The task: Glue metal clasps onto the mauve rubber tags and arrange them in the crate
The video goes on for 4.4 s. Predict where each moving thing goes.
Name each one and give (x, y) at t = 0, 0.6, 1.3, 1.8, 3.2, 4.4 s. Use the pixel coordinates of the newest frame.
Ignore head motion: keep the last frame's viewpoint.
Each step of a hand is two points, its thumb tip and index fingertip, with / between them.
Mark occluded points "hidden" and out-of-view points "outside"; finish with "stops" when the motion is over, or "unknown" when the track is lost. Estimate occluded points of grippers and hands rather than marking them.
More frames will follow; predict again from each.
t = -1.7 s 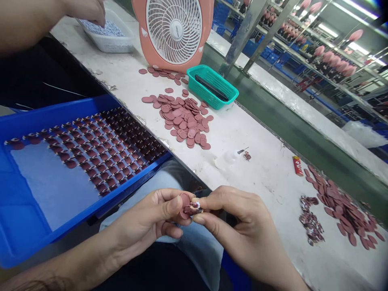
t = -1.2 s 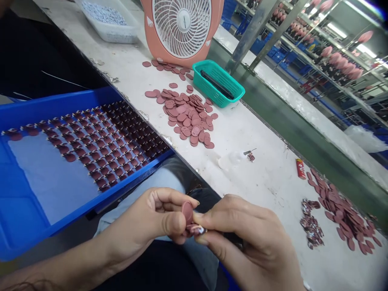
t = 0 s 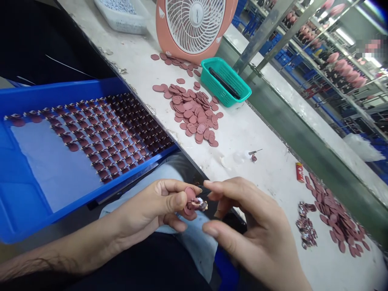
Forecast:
mauve rubber tag: (189, 200) (186, 200) (169, 156) (102, 133) (65, 149) (80, 140)
metal clasp: (199, 205) (193, 206) (167, 163) (77, 135) (58, 143) (77, 134)
clear glue bottle: (236, 159) (236, 159) (236, 159) (236, 159) (236, 159) (220, 162)
left hand: (194, 195)/(197, 200) (193, 194)/(196, 196) (173, 168)/(170, 171) (149, 153)/(149, 162) (73, 142)/(68, 141) (202, 157)/(204, 159)
right hand: (198, 219)/(200, 189) (196, 208)/(192, 209) (191, 176)/(186, 171) (149, 167)/(140, 158) (222, 179)/(230, 174) (210, 155)/(210, 155)

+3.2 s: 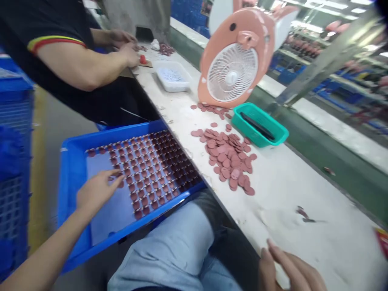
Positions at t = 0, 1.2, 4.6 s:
clear glue bottle: (280, 219) (267, 227) outside
mauve rubber tag: hidden (253, 226) (233, 265)
left hand: (125, 174)/(122, 172) (250, 222)/(252, 225) (243, 275)/(231, 244)
right hand: (269, 246)/(282, 243) (260, 222)/(252, 210) outside

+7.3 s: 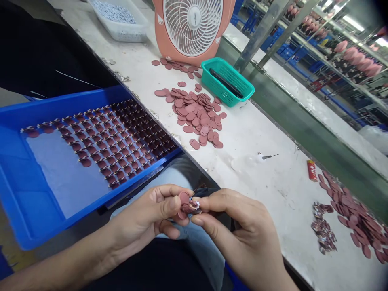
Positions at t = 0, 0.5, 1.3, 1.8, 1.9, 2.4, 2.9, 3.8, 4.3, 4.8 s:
mauve rubber tag: (183, 205) (181, 204) (180, 203) (178, 200) (177, 199) (177, 198) (177, 193) (110, 161) (86, 170) (90, 169)
metal clasp: (194, 207) (191, 208) (185, 212) (184, 204) (184, 204) (181, 203) (180, 198) (109, 161) (78, 166) hidden
left hand: (185, 197)/(189, 200) (183, 199)/(186, 202) (185, 199)/(186, 201) (178, 192)/(182, 199) (177, 192)/(181, 198) (178, 192)/(182, 192) (174, 188)/(185, 185) (112, 159)/(114, 163) (85, 165)/(83, 166) (89, 160)/(98, 155)
right hand: (192, 214)/(192, 209) (190, 214)/(188, 211) (187, 215)/(183, 213) (182, 216)/(180, 198) (182, 218)/(182, 190) (182, 208)/(178, 204) (181, 204)/(178, 201) (150, 195)/(148, 191) (193, 190)/(190, 191) (222, 188)/(221, 185)

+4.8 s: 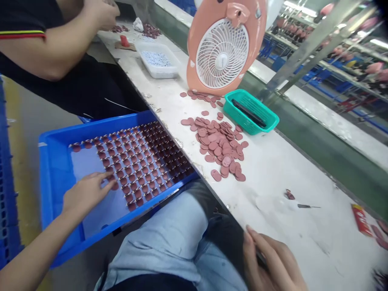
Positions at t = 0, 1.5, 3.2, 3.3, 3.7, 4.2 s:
clear glue bottle: (276, 205) (241, 250) hidden hidden outside outside
mauve rubber tag: (216, 175) (194, 220) (207, 236) stops
left hand: (119, 180)/(127, 175) (196, 226)/(200, 207) (214, 253)/(213, 222) (212, 250)/(213, 221) (206, 240)/(212, 219) (205, 238)/(211, 218)
right hand: (250, 233)/(250, 232) (239, 254)/(241, 230) unknown

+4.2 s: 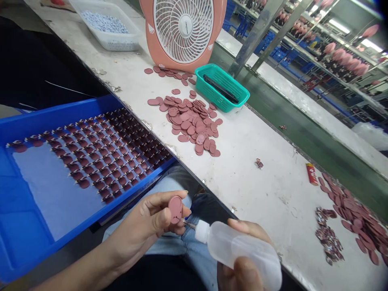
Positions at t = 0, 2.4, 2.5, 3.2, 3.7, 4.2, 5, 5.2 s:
clear glue bottle: (239, 250) (245, 173) stops
mauve rubber tag: (175, 209) hidden hidden (176, 232) (175, 230) (173, 230) (172, 227) (171, 228)
metal clasp: hidden (351, 132) (363, 123) (189, 230) (188, 231) (183, 236) (180, 234) (179, 234)
right hand: (238, 261)/(230, 229) (353, 126)/(341, 128) (366, 124)/(344, 124) (192, 231)/(190, 224) (192, 234)/(187, 230) (188, 237)/(182, 235) (185, 234)/(180, 234) (184, 240)/(178, 232)

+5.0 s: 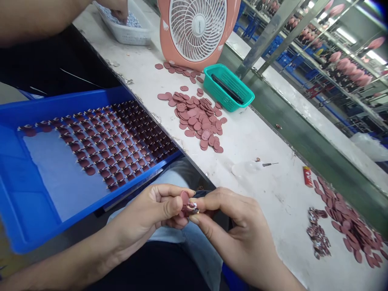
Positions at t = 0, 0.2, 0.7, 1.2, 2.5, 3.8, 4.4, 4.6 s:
mauve rubber tag: (184, 203) (184, 203) (184, 202) (179, 199) (90, 182) (96, 177) stops
metal clasp: (192, 208) (193, 207) (191, 207) (184, 202) (82, 178) (94, 173) stops
mauve rubber tag: hidden hidden hidden hidden hidden hidden (202, 159) (211, 151)
left hand: (188, 198)/(191, 196) (189, 199)/(193, 201) (187, 198)/(191, 197) (182, 196)/(188, 195) (87, 178)/(87, 179) (205, 157)/(206, 143) (200, 162)/(204, 163) (213, 151)/(214, 154)
right hand: (193, 213)/(190, 211) (192, 217)/(189, 208) (191, 211)/(183, 208) (185, 208)/(178, 205) (181, 205)/(177, 206) (235, 172)/(249, 167) (240, 172)/(243, 168) (242, 171)/(244, 167)

